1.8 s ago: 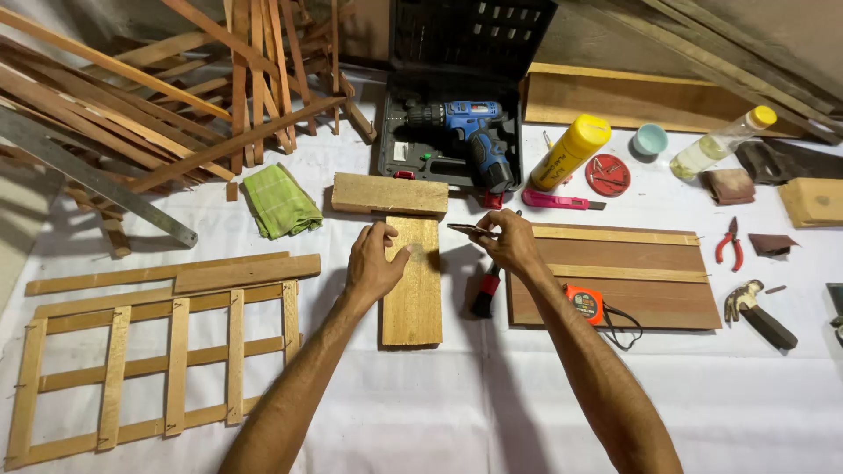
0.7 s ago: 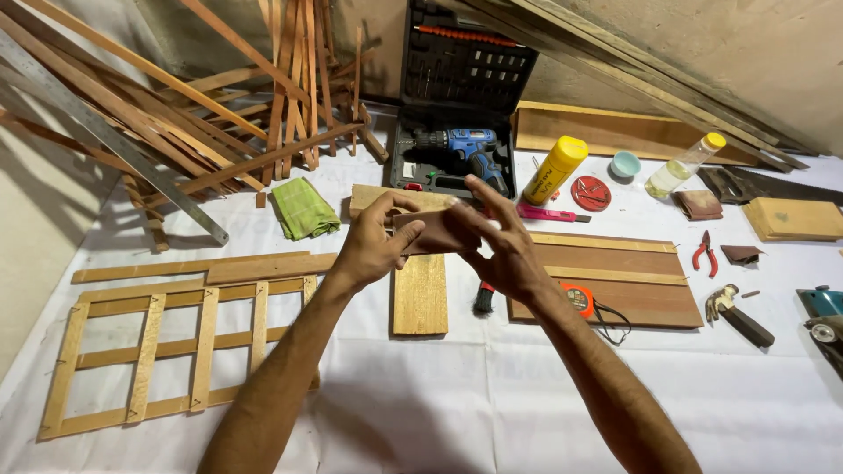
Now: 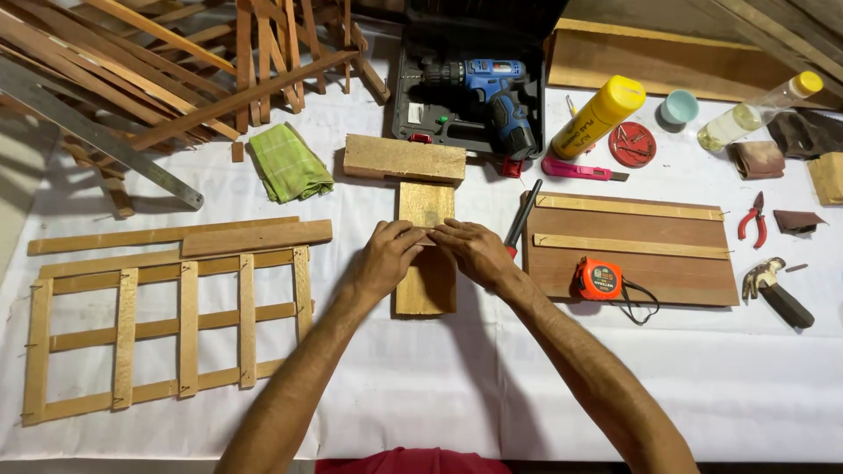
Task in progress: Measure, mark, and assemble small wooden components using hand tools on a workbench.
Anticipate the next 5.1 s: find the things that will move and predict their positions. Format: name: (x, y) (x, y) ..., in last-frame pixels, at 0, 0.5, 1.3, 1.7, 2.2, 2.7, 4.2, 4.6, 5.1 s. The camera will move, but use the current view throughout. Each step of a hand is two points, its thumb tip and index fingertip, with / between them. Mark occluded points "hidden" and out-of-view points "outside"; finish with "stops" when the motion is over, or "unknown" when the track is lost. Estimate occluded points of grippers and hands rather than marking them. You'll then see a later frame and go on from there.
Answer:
folded tan-backed sandpaper: (427, 237) (416, 229) (421, 243) (425, 259) (428, 214) (424, 244) (426, 271) (418, 270) (426, 206)
left hand: (421, 253)/(423, 236) (395, 244)/(413, 227) (403, 257)/(419, 241) (409, 276)/(422, 261) (413, 228)/(426, 213) (411, 260)/(422, 243) (407, 288)/(421, 268) (397, 287)/(412, 266) (414, 212)/(415, 188)
right hand: (441, 249)/(429, 231) (456, 245)/(429, 217) (457, 267)/(433, 234) (455, 277)/(437, 251) (455, 229)/(439, 203) (450, 264)/(436, 238) (457, 288)/(437, 262) (441, 290)/(427, 261) (453, 217)/(432, 194)

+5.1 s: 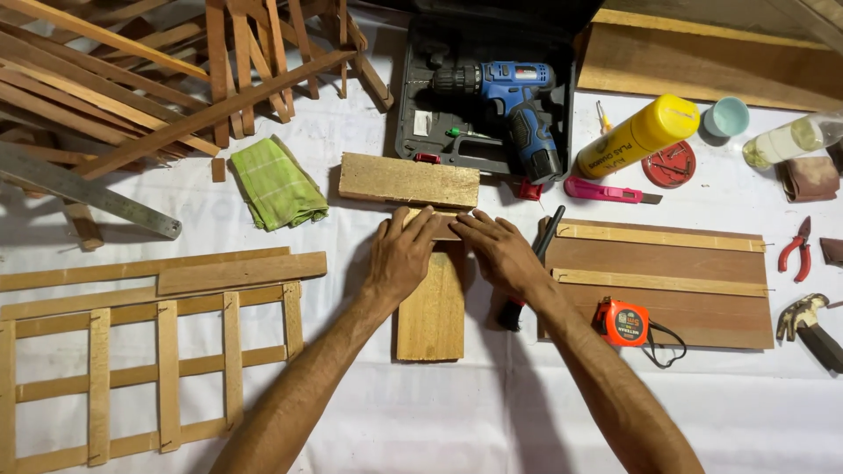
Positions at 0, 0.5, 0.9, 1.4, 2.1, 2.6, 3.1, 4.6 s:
folded tan-backed sandpaper: (443, 226) (526, 247) stops
orange tape measure: (624, 323) (624, 323) (625, 328) (639, 313) (535, 290) (506, 276) (499, 264) (508, 337)
left hand: (431, 244)/(433, 215) (410, 256)/(406, 238) (498, 296)/(495, 284) (622, 313)/(620, 287) (502, 289)/(491, 288) (401, 254)/(395, 256) (407, 257)/(400, 259) (413, 332)/(405, 338)
right hand: (478, 251)/(454, 224) (551, 240)/(540, 232) (625, 298)/(640, 278) (636, 346)/(667, 301) (540, 333)/(532, 291) (489, 284)/(485, 272) (488, 274)/(492, 255) (489, 341)/(498, 326)

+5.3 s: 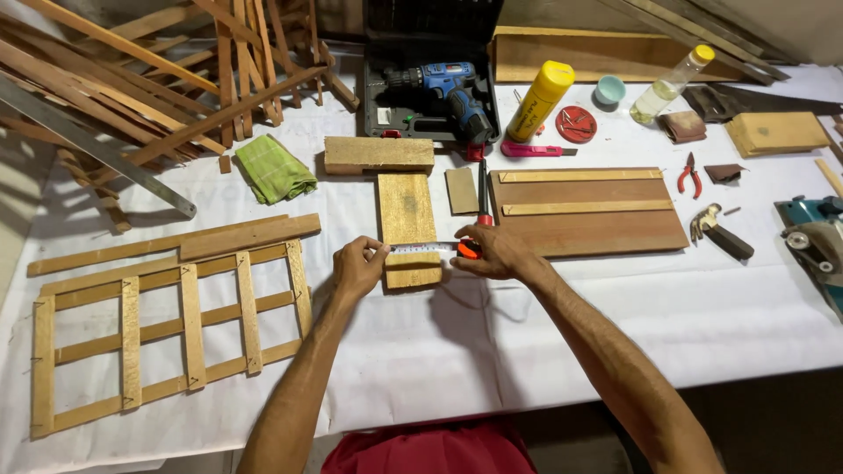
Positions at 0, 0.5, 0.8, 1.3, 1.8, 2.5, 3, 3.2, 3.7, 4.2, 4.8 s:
short light wooden plank: (408, 226) (408, 226) (408, 226) (408, 226) (407, 225) (430, 227) (320, 214) (289, 205) (259, 173) (232, 176) (211, 175)
orange tape measure: (469, 249) (489, 245) (548, 224) (596, 224) (597, 241) stops
left hand: (387, 247)/(380, 250) (473, 231)/(470, 223) (526, 229)/(524, 221) (559, 231)/(554, 223) (444, 212)/(436, 202) (415, 244)/(405, 220) (303, 255)/(283, 243) (267, 244)/(252, 236) (233, 198)/(196, 180) (222, 199)/(159, 179) (274, 198)/(242, 157)
right hand: (454, 264)/(464, 240) (473, 262)/(486, 229) (530, 241)/(543, 210) (572, 236)/(589, 210) (486, 221)/(493, 206) (421, 273)/(418, 273) (345, 237)/(343, 220) (310, 229)/(309, 212) (276, 190)/(279, 179) (252, 195)/(252, 179) (306, 187)/(313, 168)

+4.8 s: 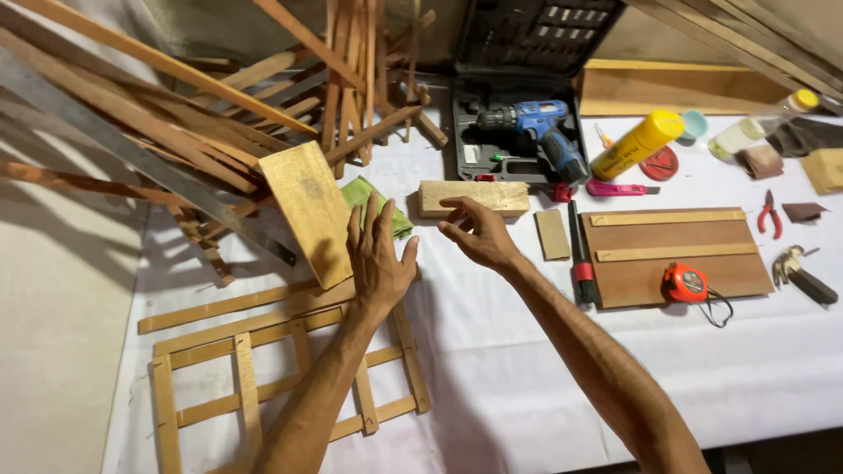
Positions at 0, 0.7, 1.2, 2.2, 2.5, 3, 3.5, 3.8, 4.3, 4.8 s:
black and red brush: (580, 255) (580, 255) (591, 241) (670, 205) (685, 209) (680, 215) (731, 212) (681, 207) (688, 205) (749, 215)
left hand: (416, 239)/(390, 200) (554, 213)/(544, 177) (590, 253)/(582, 227) (672, 236)/(667, 215) (675, 223)/(679, 195) (688, 241)/(670, 208) (731, 238)/(714, 204) (689, 237)/(676, 205) (693, 231)/(677, 202) (736, 238)/(737, 206)
right hand: (442, 226)/(443, 205) (590, 203)/(592, 180) (597, 248)/(604, 237) (660, 249)/(654, 222) (678, 207)/(662, 219) (686, 212)/(673, 207) (734, 209)/(724, 205) (693, 206)/(680, 201) (697, 206)/(685, 204) (761, 213)/(748, 210)

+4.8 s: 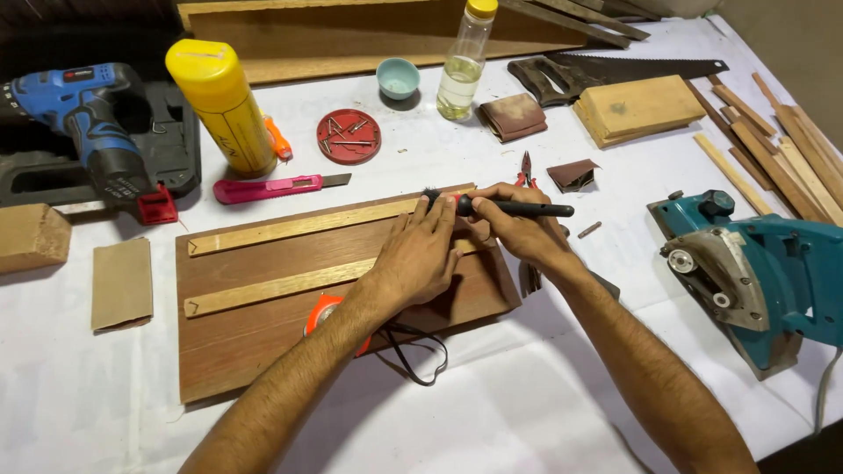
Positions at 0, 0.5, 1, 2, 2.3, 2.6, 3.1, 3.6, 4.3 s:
orange tape measure: (329, 317) (329, 317) (329, 317) (329, 317) (329, 317) (345, 314) (485, 236) (527, 203) (528, 210)
black and red brush: (498, 205) (387, 201) (45, 357) (37, 357) stops
claw hammer: (580, 279) (580, 279) (580, 279) (580, 279) (580, 279) (580, 279) (580, 279) (580, 279) (556, 262)
left hand: (457, 253)/(448, 197) (283, 246)/(284, 199) outside (100, 336)/(73, 295) (257, 339)/(246, 282) (329, 366)/(315, 296) (472, 267)/(466, 218) (506, 231)/(503, 196) (468, 225)/(467, 214)
right hand: (478, 203)/(470, 201) (334, 202)/(327, 209) outside (152, 326)/(127, 295) (285, 332)/(271, 270) (349, 376)/(342, 296) (480, 281)/(490, 217) (520, 233)/(536, 186) (563, 286)/(578, 249)

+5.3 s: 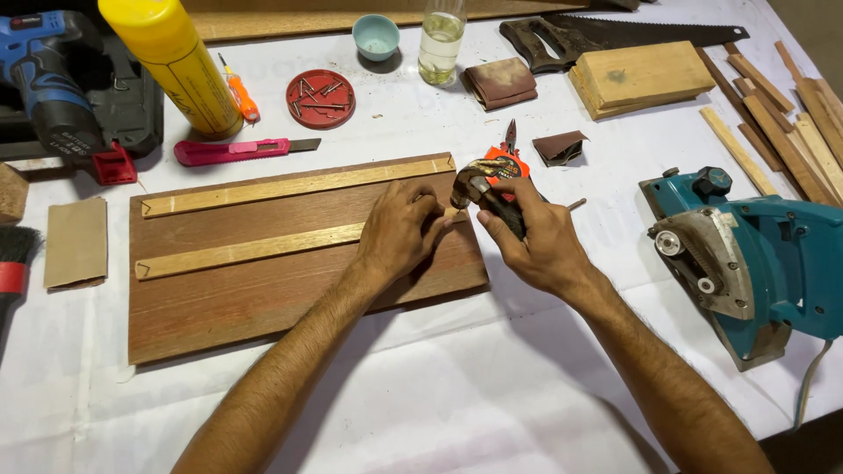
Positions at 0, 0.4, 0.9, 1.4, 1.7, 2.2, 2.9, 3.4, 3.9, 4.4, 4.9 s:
claw hammer: (503, 204) (509, 203) (526, 257) (527, 266) stops
left hand: (452, 224)/(434, 215) (451, 228)/(434, 219) (446, 229)/(432, 219) (415, 229)/(402, 220) (417, 241)/(409, 216) (522, 192)/(525, 166) (669, 68)/(668, 30) outside outside outside (824, 177)/(803, 162)
right hand: (485, 213)/(494, 188) (496, 219)/(507, 198) (534, 280)/(540, 251) (508, 279)/(514, 260) (486, 270)/(492, 244) (556, 218)/(568, 188) (750, 82)/(751, 38) outside outside outside outside

